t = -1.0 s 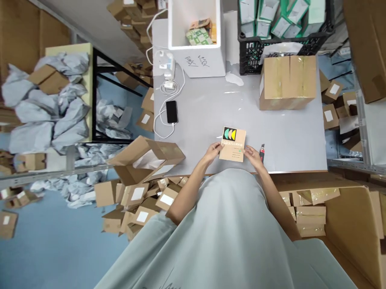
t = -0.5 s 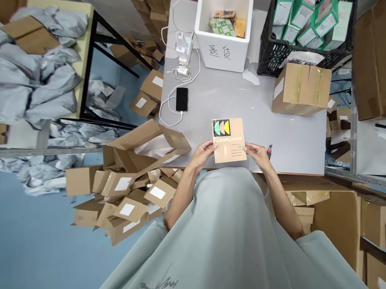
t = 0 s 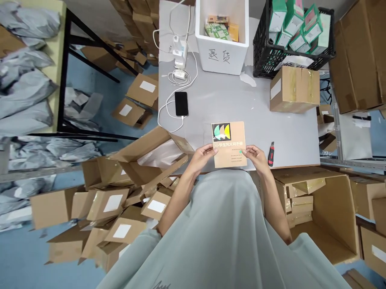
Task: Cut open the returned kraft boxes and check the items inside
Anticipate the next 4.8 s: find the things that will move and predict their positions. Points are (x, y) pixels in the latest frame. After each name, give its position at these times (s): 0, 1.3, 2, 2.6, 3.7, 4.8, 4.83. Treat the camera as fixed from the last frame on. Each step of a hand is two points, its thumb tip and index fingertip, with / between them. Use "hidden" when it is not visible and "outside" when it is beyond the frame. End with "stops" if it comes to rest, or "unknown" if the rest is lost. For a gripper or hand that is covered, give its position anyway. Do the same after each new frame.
peach book with colorful logo: (229, 144) (255, 152) (275, 143) (272, 152) (267, 154) (265, 151) (265, 151)
left hand: (220, 151)/(220, 147) (250, 154)/(244, 152) (276, 157)/(274, 152) (267, 151)/(261, 151) (259, 151)/(252, 149) (261, 157)/(253, 153) (262, 157)/(253, 152)
right hand: (242, 151)/(243, 150) (267, 155)/(264, 155) (274, 150)/(266, 143) (283, 148)/(270, 145) (282, 150)/(268, 149) (275, 154)/(268, 146) (275, 154)/(269, 145)

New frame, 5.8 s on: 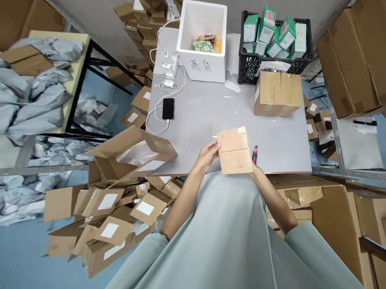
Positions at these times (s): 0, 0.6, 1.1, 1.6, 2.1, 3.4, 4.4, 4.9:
peach book with colorful logo: (235, 151) (222, 147) (224, 147) (226, 148) (226, 154) (197, 41) stops
open kraft box with plastic wrap inside: (134, 153) (134, 153) (134, 153) (134, 153) (134, 153) (134, 153) (134, 153) (128, 160)
left hand: (222, 143)/(221, 144) (220, 143)/(214, 142) (214, 141)/(210, 137) (214, 150)/(212, 147) (210, 146)/(210, 143) (167, 52)/(166, 41) (115, 192)/(121, 192) (83, 187)/(106, 180)
right hand: (241, 144)/(233, 152) (230, 153)/(233, 145) (231, 151)/(228, 146) (234, 153)/(231, 146) (230, 153)/(229, 150) (189, 61)/(195, 61) (177, 155)/(180, 155) (139, 160)/(150, 159)

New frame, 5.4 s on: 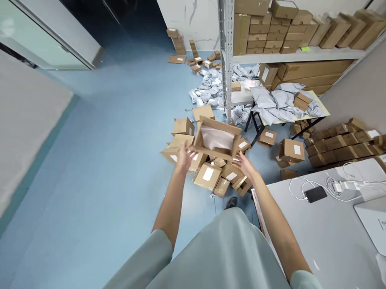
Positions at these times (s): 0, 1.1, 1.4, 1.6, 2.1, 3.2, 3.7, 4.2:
taped kraft box with white label: outside outside outside outside outside hidden outside (312, 260)
left hand: (183, 142)/(191, 141) (299, 221)/(298, 220) (325, 263)/(324, 261) outside outside outside outside (315, 238)/(311, 230)
right hand: (239, 151)/(234, 153) outside outside outside outside unknown

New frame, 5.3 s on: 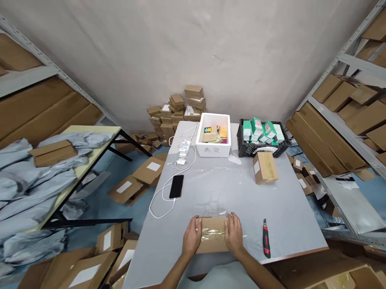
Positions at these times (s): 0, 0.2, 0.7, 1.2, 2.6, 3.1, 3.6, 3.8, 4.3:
taped kraft box with white label: (213, 234) (212, 235) (212, 235) (213, 233) (227, 215) (226, 214) (227, 225) (227, 231) (228, 236)
left hand: (200, 220)/(200, 217) (199, 221)/(199, 218) (199, 221)/(199, 217) (199, 220)/(199, 217) (210, 226)/(208, 220) (205, 232)/(209, 232) (208, 230)/(207, 223) (209, 234)/(208, 228) (208, 250)/(207, 243)
right hand: (227, 222)/(226, 215) (226, 223)/(225, 216) (226, 223)/(225, 216) (228, 222)/(226, 214) (242, 213)/(242, 215) (245, 233)/(243, 225) (246, 224)/(246, 220) (246, 226)/(246, 225) (249, 243)/(247, 241)

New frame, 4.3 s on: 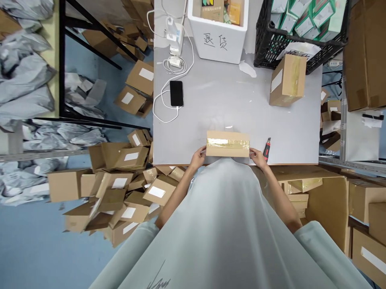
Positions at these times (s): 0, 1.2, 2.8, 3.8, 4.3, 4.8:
taped kraft box with white label: (228, 144) (228, 135) (227, 138) (225, 142) (233, 142) (227, 138)
left hand: (209, 149)/(209, 146) (208, 138)/(208, 137) (202, 139)/(211, 140) (199, 139)/(206, 139) (214, 138)/(217, 141) (217, 139)/(217, 135)
right hand: (247, 151)/(245, 150) (245, 140)/(244, 139) (239, 152)/(244, 138) (243, 144)/(243, 141) (254, 142)/(255, 140) (235, 146)/(238, 132)

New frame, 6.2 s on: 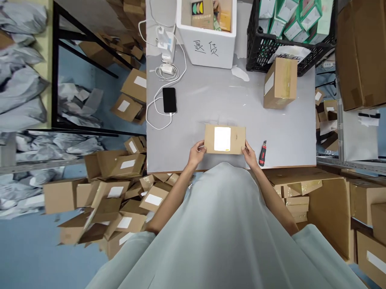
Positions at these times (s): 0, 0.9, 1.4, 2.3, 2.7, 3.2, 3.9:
taped kraft box with white label: (225, 139) (243, 139) (226, 139) (225, 141) (226, 141) (226, 142) (222, 143)
left hand: (206, 148)/(206, 141) (231, 143)/(230, 139) (220, 146)/(216, 137) (208, 148)/(207, 140) (208, 155)/(206, 151) (208, 156)/(206, 152) (202, 132)/(201, 128)
right hand: (242, 147)/(242, 138) (254, 149)/(256, 139) (241, 148)/(236, 139) (243, 148)/(241, 141) (244, 151)/(242, 148) (244, 153)/(241, 149) (259, 132)/(264, 127)

